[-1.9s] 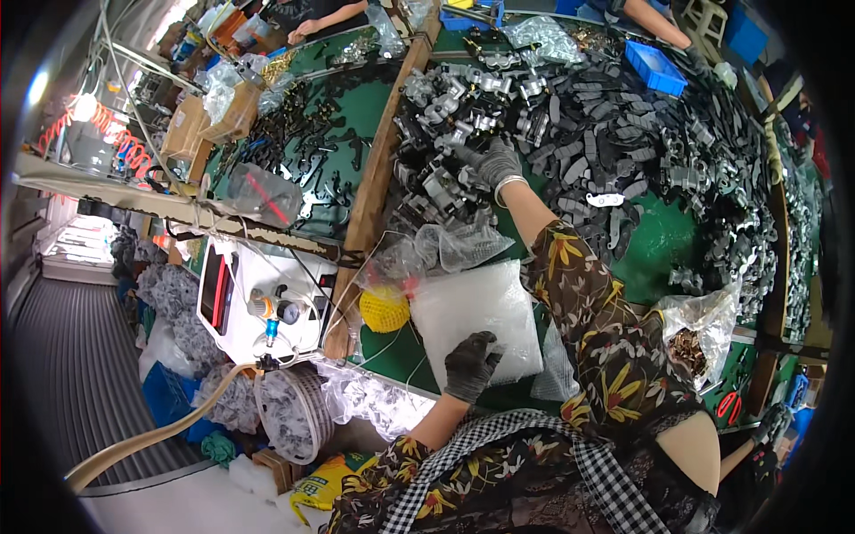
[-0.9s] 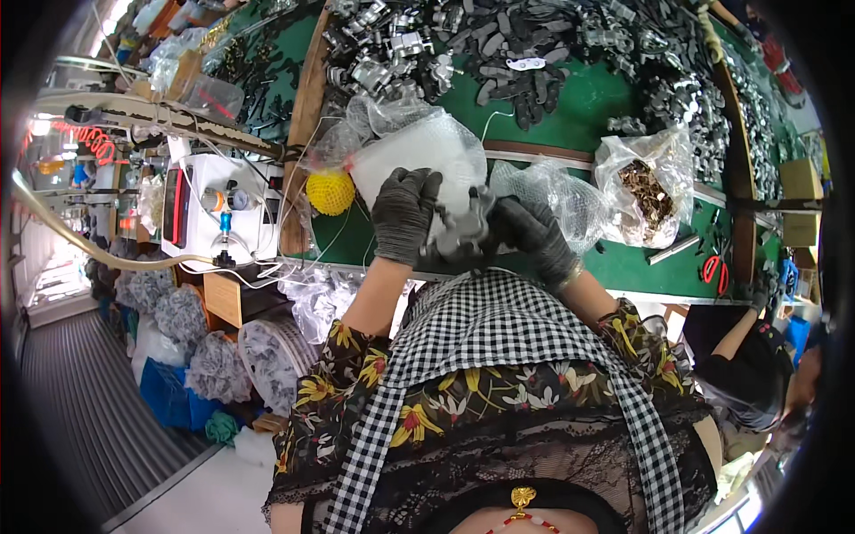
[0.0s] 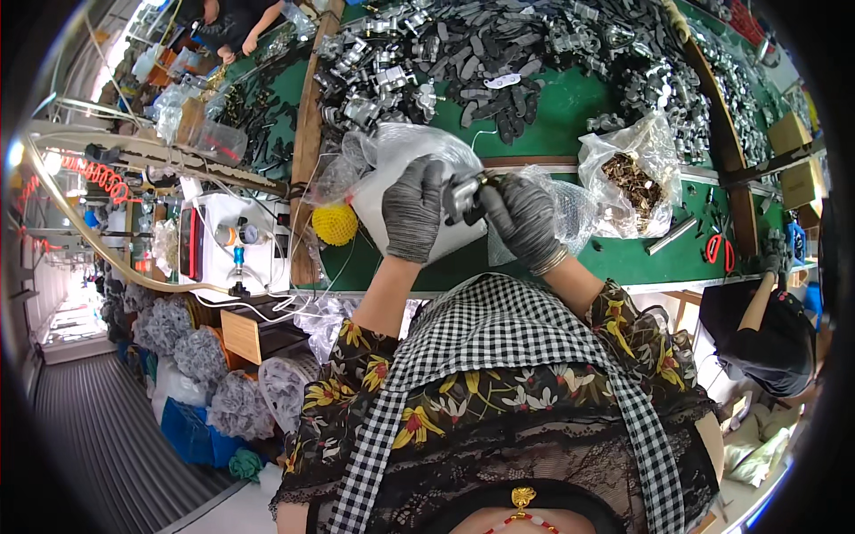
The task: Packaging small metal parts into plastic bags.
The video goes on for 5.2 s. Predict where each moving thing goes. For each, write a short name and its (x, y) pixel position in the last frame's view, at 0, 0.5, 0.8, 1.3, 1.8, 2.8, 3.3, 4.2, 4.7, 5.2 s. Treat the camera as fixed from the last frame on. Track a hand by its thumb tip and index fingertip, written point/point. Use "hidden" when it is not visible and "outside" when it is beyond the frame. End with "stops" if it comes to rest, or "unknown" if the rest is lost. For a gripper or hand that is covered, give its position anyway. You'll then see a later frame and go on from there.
metal hinge part: (464, 196) (489, 194) hidden hidden hidden hidden hidden hidden hidden hidden
metal hinge part: hidden hidden hidden hidden hidden (459, 94) (476, 222) hidden hidden hidden
bubble wrap bag: (425, 163) (484, 150) (545, 182) (549, 210) (523, 218) stops
bubble wrap bag: hidden hidden hidden hidden (409, 193) (397, 187) (433, 179) (553, 180) (549, 152) (523, 124)
left hand: (436, 165)/(432, 159) (491, 178)/(480, 154) (566, 238)/(565, 222) (581, 255)/(587, 242) (429, 219)/(422, 217) (403, 199)/(398, 192) (443, 192)/(437, 181) (555, 242)/(563, 219) (495, 218)/(487, 198) (412, 225)/(408, 221)
right hand: (487, 191)/(487, 186) (489, 194)/(496, 194) (551, 211)/(558, 188) (562, 253)/(558, 229) (467, 123)/(478, 122) (468, 99)/(462, 108) (485, 216)/(468, 219) (512, 232)/(514, 225) (538, 137)/(539, 144) (460, 147)/(468, 144)

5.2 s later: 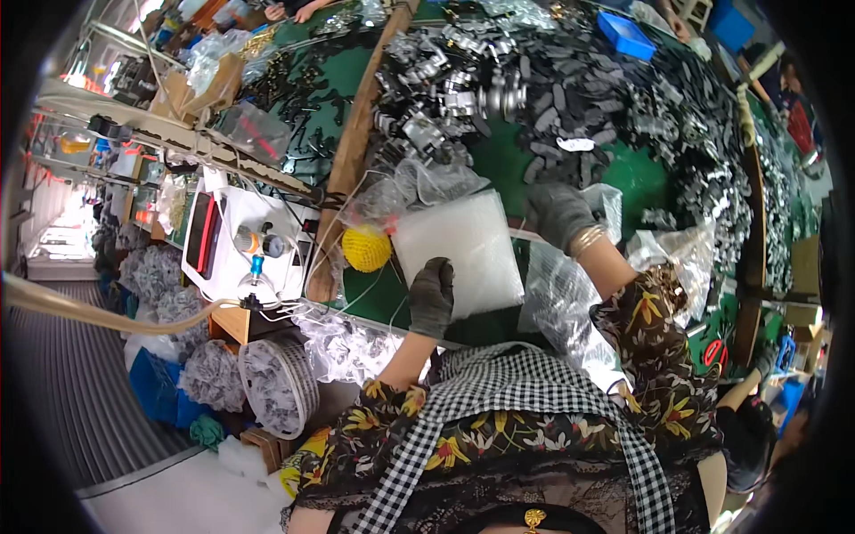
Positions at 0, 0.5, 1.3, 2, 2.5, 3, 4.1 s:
metal hinge part: hidden hidden (474, 128) (531, 162) (467, 192) (521, 321) hidden
bubble wrap bag: (461, 254) (461, 246) (464, 246) (468, 248) (463, 264) (473, 270) (601, 286)
left hand: (454, 270)/(451, 265) (474, 279)/(466, 270) (470, 279)/(461, 268) (465, 271)/(461, 263) (466, 273)/(461, 265) (474, 261)/(470, 252) (599, 326)/(604, 307)
right hand: (524, 206)/(531, 203) (430, 132)/(431, 120) (485, 148)/(473, 124) (520, 180)/(551, 163) (503, 204)/(501, 202) (557, 317)/(534, 302) (539, 301)/(553, 287)

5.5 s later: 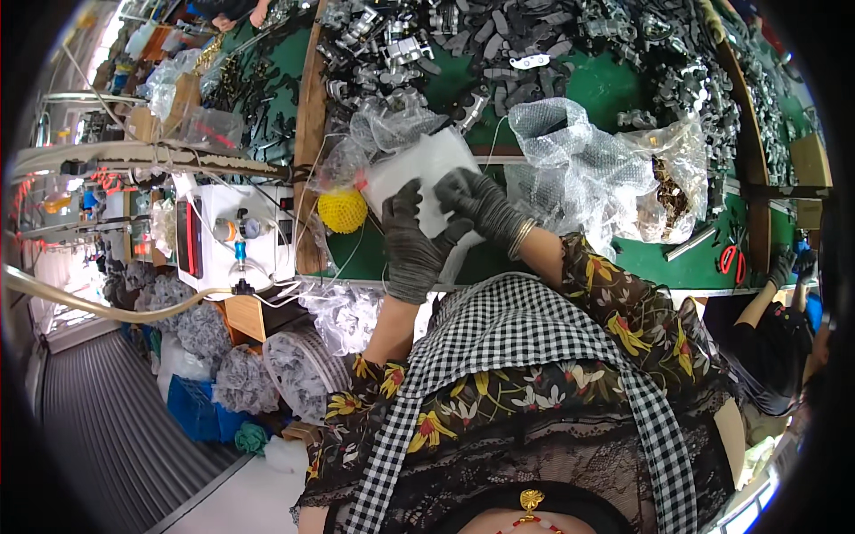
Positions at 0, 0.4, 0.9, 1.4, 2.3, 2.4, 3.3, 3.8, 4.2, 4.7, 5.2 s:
metal hinge part: (469, 111) (468, 104) (484, 130) (465, 158) hidden hidden hidden hidden hidden hidden hidden
bubble wrap bag: (430, 200) (421, 222) (436, 215) (426, 188) (523, 159) (551, 175) (557, 242) (544, 241) (533, 240) stops
bubble wrap bag: hidden hidden hidden hidden hidden hidden (438, 189) (409, 157) (429, 197) (439, 210) (429, 203)
left hand: (454, 217)/(417, 182) (398, 224)/(380, 214) (415, 215)/(409, 211) (406, 190)/(394, 176) (541, 221)/(535, 181) (570, 231)/(578, 212) (431, 195)/(429, 196) (413, 182)/(405, 177) (392, 206)/(378, 198) (460, 238)/(449, 224) (451, 228)/(440, 222)
right hand: (441, 194)/(438, 191) (461, 96)/(458, 85) (479, 125)/(486, 112) (510, 159)/(489, 170) (520, 213)/(509, 204) (523, 218)/(522, 188) (543, 255)/(538, 249) (449, 176)/(449, 167) (463, 212)/(457, 186) (366, 49)/(375, 59) (379, 50)/(379, 67)

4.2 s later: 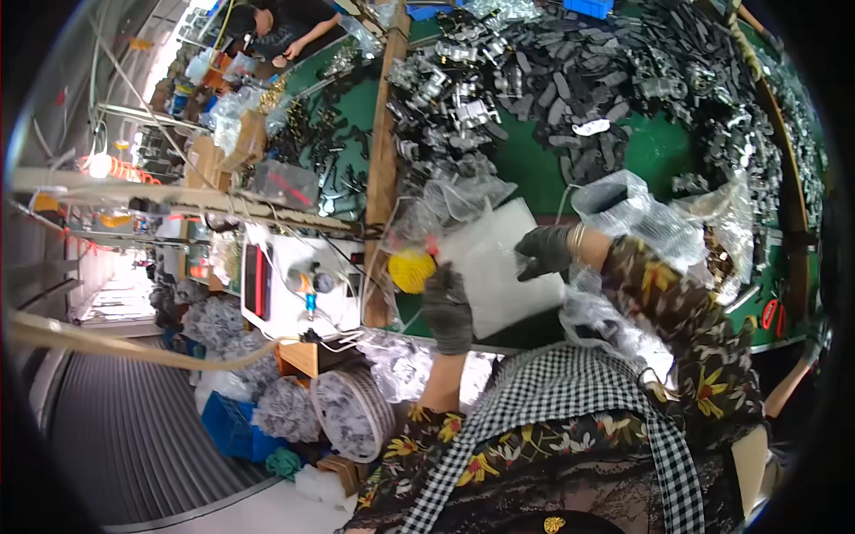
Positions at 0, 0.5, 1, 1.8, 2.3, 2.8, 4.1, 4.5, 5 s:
metal hinge part: hidden hidden (456, 121) (545, 128) (553, 306) (556, 274) hidden hidden hidden
metal hinge part: hidden hidden hidden hidden hidden hidden hidden (423, 186) (554, 226)
bubble wrap bag: (494, 267) (501, 276) (492, 268) (504, 256) (514, 244) (558, 255) hidden hidden hidden
left hand: (459, 276)/(446, 266) (520, 304)/(511, 290) (512, 293)/(502, 287) (517, 285)/(512, 277) (509, 268)/(506, 252) (546, 284)/(546, 267) (519, 290)/(513, 289) (525, 306)/(520, 294) (492, 263)/(488, 246)
right hand: (525, 282)/(521, 256) (432, 109)/(440, 119) (444, 111)/(445, 127) (525, 126)/(531, 119) (574, 305)/(570, 286) (574, 279)/(572, 269) (441, 176)/(450, 171) (426, 177)/(435, 173) (582, 197)/(554, 210)

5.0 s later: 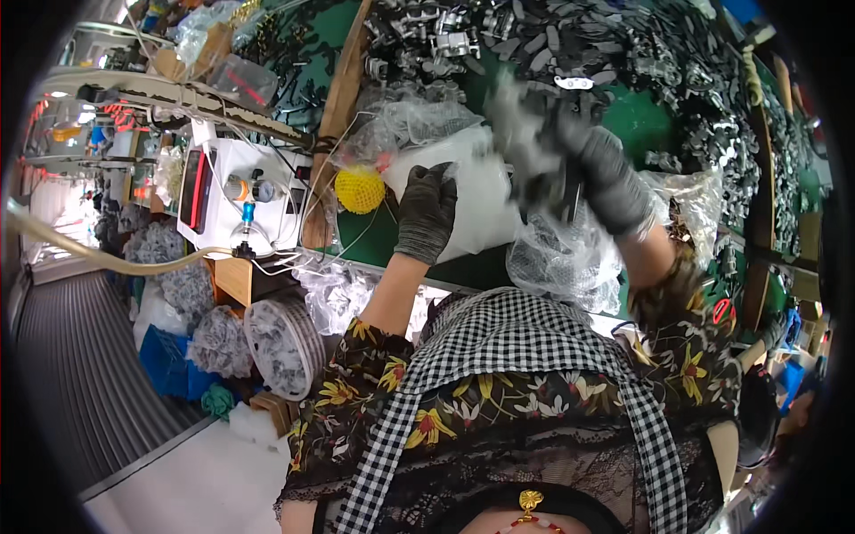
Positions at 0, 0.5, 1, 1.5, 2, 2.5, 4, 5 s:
metal hinge part: (528, 140) (515, 217) (529, 227) (546, 249) (555, 237) hidden hidden hidden
bubble wrap bag: (587, 144) (587, 144) (587, 144) (587, 144) (587, 144) (587, 144) (609, 199) (618, 348)
bubble wrap bag: (461, 194) (474, 190) (525, 179) (568, 262) (581, 251) (609, 227) (562, 240) (551, 211)
left hand: (447, 182)/(445, 163) (477, 201)/(481, 184) (523, 234)/(522, 224) (518, 236)/(514, 230) (544, 218)/(544, 215) (608, 250)/(607, 234) (598, 267)/(601, 248) (539, 230)/(553, 179)
right hand: (565, 115)/(530, 126) (540, 203)/(522, 209) (521, 211)/(518, 216) (586, 247)/(611, 216) (623, 216)/(638, 200) (583, 253)/(589, 226) (607, 220)/(600, 216) (655, 366)/(649, 349)

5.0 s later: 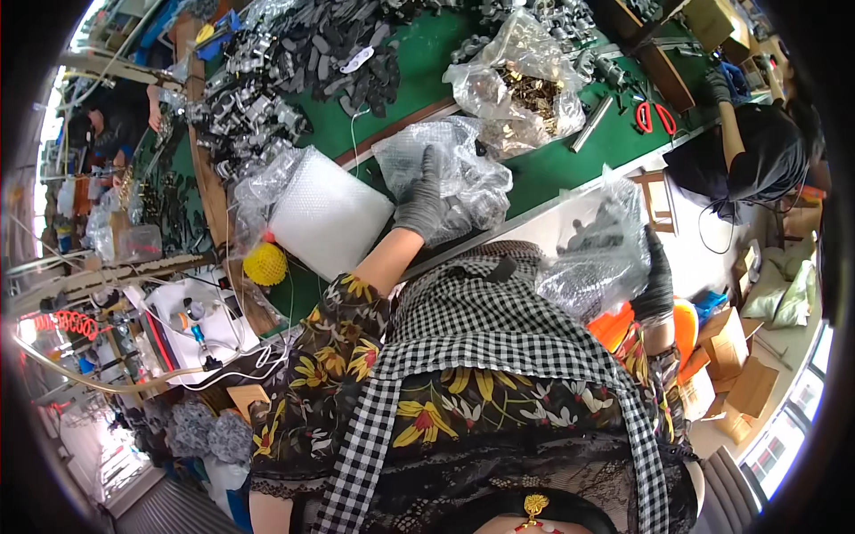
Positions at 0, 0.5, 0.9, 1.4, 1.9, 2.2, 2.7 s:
bubble wrap bag: (598, 247) (580, 237) (567, 234) (573, 229) (554, 217) (531, 216) (545, 204)
bubble wrap bag: (452, 174) (453, 181) (448, 182) (443, 186) (458, 197) (456, 175) (463, 170)
left hand: (455, 198)/(432, 146) (463, 180)/(442, 136) (443, 171)/(447, 151) (428, 171)/(418, 157) (462, 205)/(454, 187) (455, 145)/(433, 126) (473, 140)/(452, 120)
right hand: (652, 234)/(636, 223) (611, 233)/(598, 227) (602, 230)/(590, 222) (605, 225)/(593, 215) (582, 212)/(574, 205) (552, 208)/(543, 209) (552, 217)/(544, 212)

